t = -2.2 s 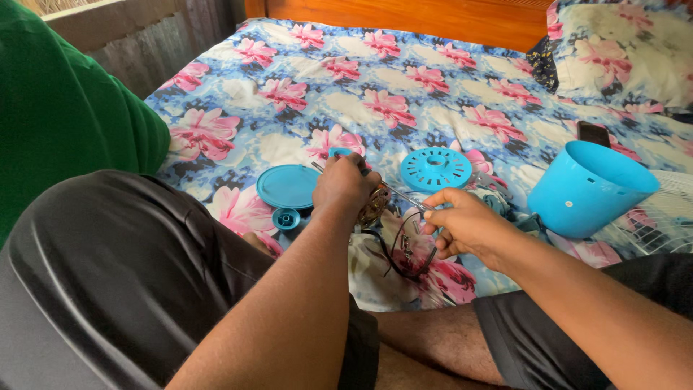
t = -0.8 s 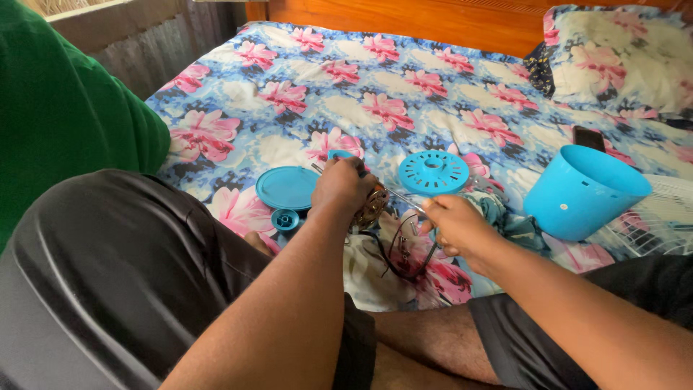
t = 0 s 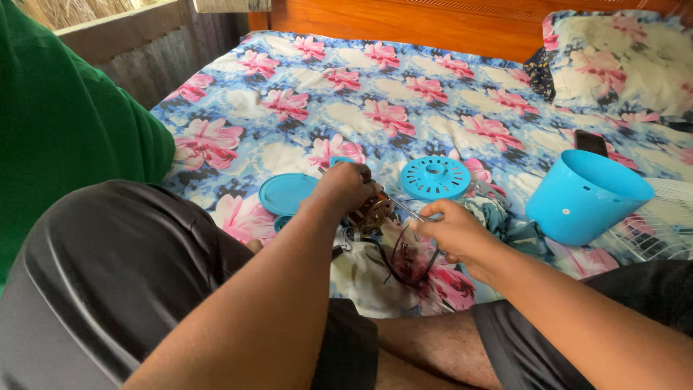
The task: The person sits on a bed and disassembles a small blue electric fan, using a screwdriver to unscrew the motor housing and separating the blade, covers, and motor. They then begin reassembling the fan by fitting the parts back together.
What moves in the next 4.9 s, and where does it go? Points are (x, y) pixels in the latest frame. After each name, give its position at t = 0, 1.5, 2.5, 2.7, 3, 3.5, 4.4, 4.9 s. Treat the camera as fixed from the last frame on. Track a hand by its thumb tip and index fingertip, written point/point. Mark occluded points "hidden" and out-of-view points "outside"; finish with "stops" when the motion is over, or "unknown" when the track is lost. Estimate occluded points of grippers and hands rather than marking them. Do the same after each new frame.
slim silver screwdriver: (414, 214) (413, 220) (413, 217) (413, 218) (413, 218) (412, 220) (414, 229) (417, 234)
left hand: (377, 190)/(367, 182) (370, 173)/(347, 154) (361, 181)/(365, 177) (358, 181)/(365, 180) (356, 185)/(365, 183) (364, 182)/(354, 184) (362, 191)/(350, 185) (362, 189)/(349, 185)
right hand: (419, 222)/(421, 220) (410, 231)/(417, 224) (408, 224)/(412, 228) (409, 224)/(413, 226) (408, 225)/(414, 226) (410, 227)/(416, 225) (413, 216)/(414, 236) (412, 218)/(413, 233)

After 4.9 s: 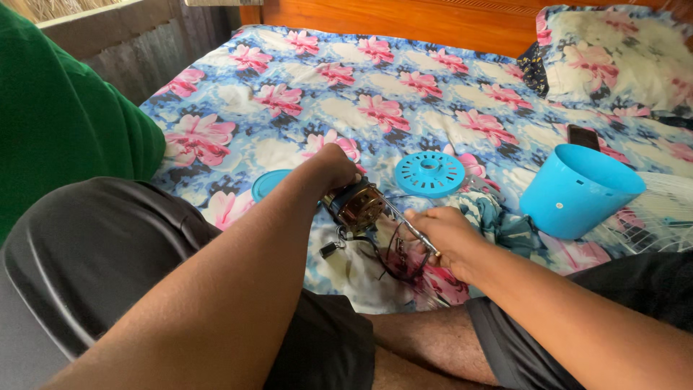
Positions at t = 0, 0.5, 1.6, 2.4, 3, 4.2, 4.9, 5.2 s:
metal fan motor with wires: (354, 205) (357, 205) (359, 205) (356, 205) (357, 206) (358, 207) (362, 186) (370, 189)
slim silver screwdriver: (413, 229) (407, 221) (406, 221) (414, 220) (415, 225) (413, 224) (412, 188) (422, 178)
left hand: (358, 184)/(345, 180) (354, 184)/(346, 182) (354, 177)/(365, 177) (353, 179)/(363, 180) (354, 182)/(365, 182) (367, 187)/(368, 180) (372, 198)/(343, 165) (375, 201)/(360, 166)
right hand: (407, 213)/(409, 228) (403, 218)/(410, 224) (404, 220)/(408, 224) (410, 210)/(410, 223) (409, 208)/(409, 223) (404, 209)/(405, 227) (402, 197)/(405, 204) (402, 183)/(404, 185)

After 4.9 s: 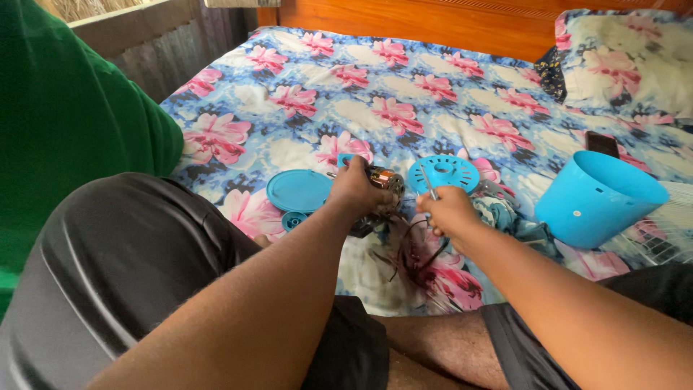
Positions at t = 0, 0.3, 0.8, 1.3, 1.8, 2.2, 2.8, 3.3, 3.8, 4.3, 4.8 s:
metal fan motor with wires: (380, 188) (389, 192) (392, 201) (393, 204) (389, 210) (388, 205) (387, 204) (398, 210) stops
slim silver screwdriver: (431, 192) (442, 183) (425, 183) (419, 187) (428, 207) (429, 225) (449, 204) (433, 176) (440, 180) (443, 194) (446, 192)
left hand: (390, 201)/(362, 167) (394, 204)/(379, 169) (403, 208)/(385, 177) (403, 211)/(389, 178) (408, 205)/(386, 181) (397, 192)/(377, 168) (398, 195)/(377, 167) (413, 223)/(404, 173) (413, 223)/(405, 183) (411, 210)/(404, 186) (413, 204)/(407, 185)
right hand: (420, 201)/(423, 208) (422, 187)/(423, 188) (410, 195)/(409, 190) (407, 198)/(408, 193) (412, 200)/(420, 202) (420, 237)/(424, 229) (430, 215)/(434, 218) (414, 185)/(415, 192) (426, 194)/(418, 190) (424, 195)/(416, 188) (428, 194)/(423, 192)

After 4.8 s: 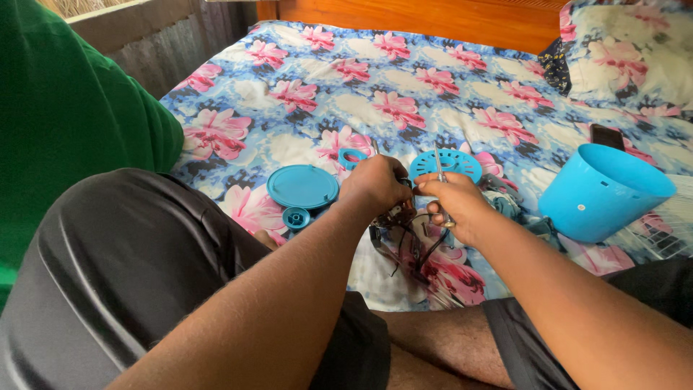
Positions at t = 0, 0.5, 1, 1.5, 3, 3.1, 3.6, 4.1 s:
metal fan motor with wires: (394, 206) (380, 198) stops
slim silver screwdriver: (442, 184) (427, 215) (413, 218) (417, 213) (417, 219) (426, 229) (422, 219) (432, 222)
left hand: (408, 197)/(401, 177) (389, 181)/(384, 171) (389, 175)/(380, 171) (389, 176)/(382, 171) (390, 181)/(383, 172) (391, 179)/(383, 172) stops
right hand: (423, 186)/(418, 185) (431, 214)/(422, 206) (409, 228)/(410, 211) (413, 218)/(412, 203) (411, 220)/(414, 226) (420, 216)/(414, 228) (414, 220)/(425, 224) (428, 209)/(425, 221)

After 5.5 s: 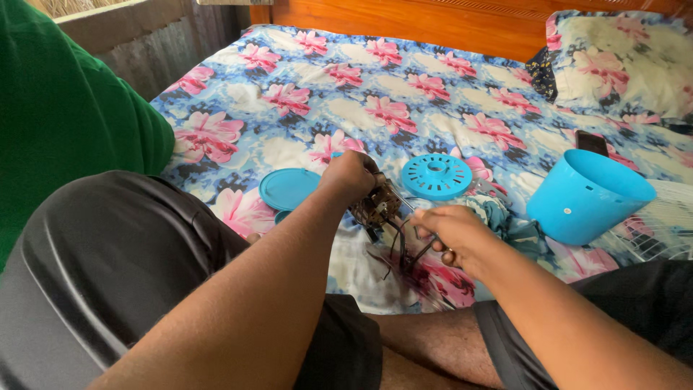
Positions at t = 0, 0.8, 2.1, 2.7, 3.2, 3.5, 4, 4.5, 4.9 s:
metal fan motor with wires: (375, 200) (373, 201) (368, 201) (370, 201) (385, 191) (386, 184) (378, 204) (372, 208) (371, 209)
slim silver screwdriver: (417, 214) (424, 215) (404, 200) (433, 221) (421, 209) (420, 212) (467, 175) (415, 184) (413, 186)
left hand: (383, 182)/(374, 173) (382, 184)/(374, 175) (379, 184)/(372, 178) (376, 183)/(372, 176) (380, 199)/(382, 174) (384, 218)/(379, 161) (394, 199)/(368, 171) (389, 207)/(373, 178) (389, 211)/(376, 181)
right hand: (417, 212)/(414, 224) (415, 200)/(411, 217) (404, 200)/(404, 216) (413, 196)/(421, 213) (421, 225)/(423, 215) (421, 225)/(427, 223) (443, 173)/(446, 176) (399, 199)/(401, 198) (397, 199)/(399, 198)

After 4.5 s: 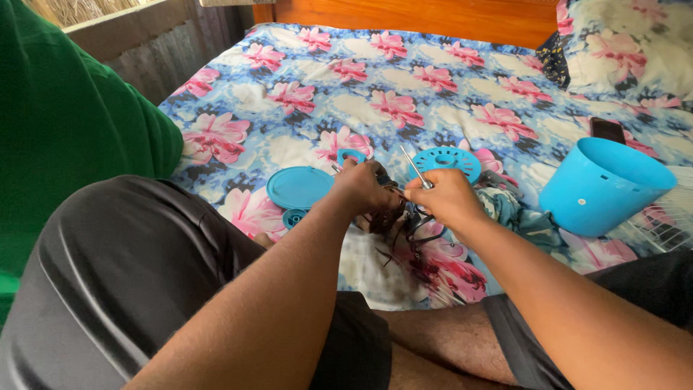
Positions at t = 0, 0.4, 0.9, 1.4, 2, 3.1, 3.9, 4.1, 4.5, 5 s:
slim silver screwdriver: (422, 180) (420, 181) (429, 189) (430, 200) (422, 223) (459, 201) (436, 190) (435, 191) (434, 196) (439, 213)
left hand: (397, 204)/(380, 175) (396, 207)/(383, 178) (389, 213)/(389, 182) (394, 203)/(383, 187) (397, 190)/(370, 159) (397, 204)/(386, 167) (407, 215)/(406, 170) (406, 213)/(406, 170) (403, 208)/(397, 186) (400, 204)/(392, 186)
right hand: (407, 195)/(408, 194) (405, 195)/(406, 194) (404, 196)/(407, 195) (407, 197)/(408, 199) (424, 251)/(428, 245) (439, 211)/(440, 216) (417, 194)/(412, 198) (418, 197)/(410, 196) (419, 198)/(407, 192) (425, 195)/(412, 191)

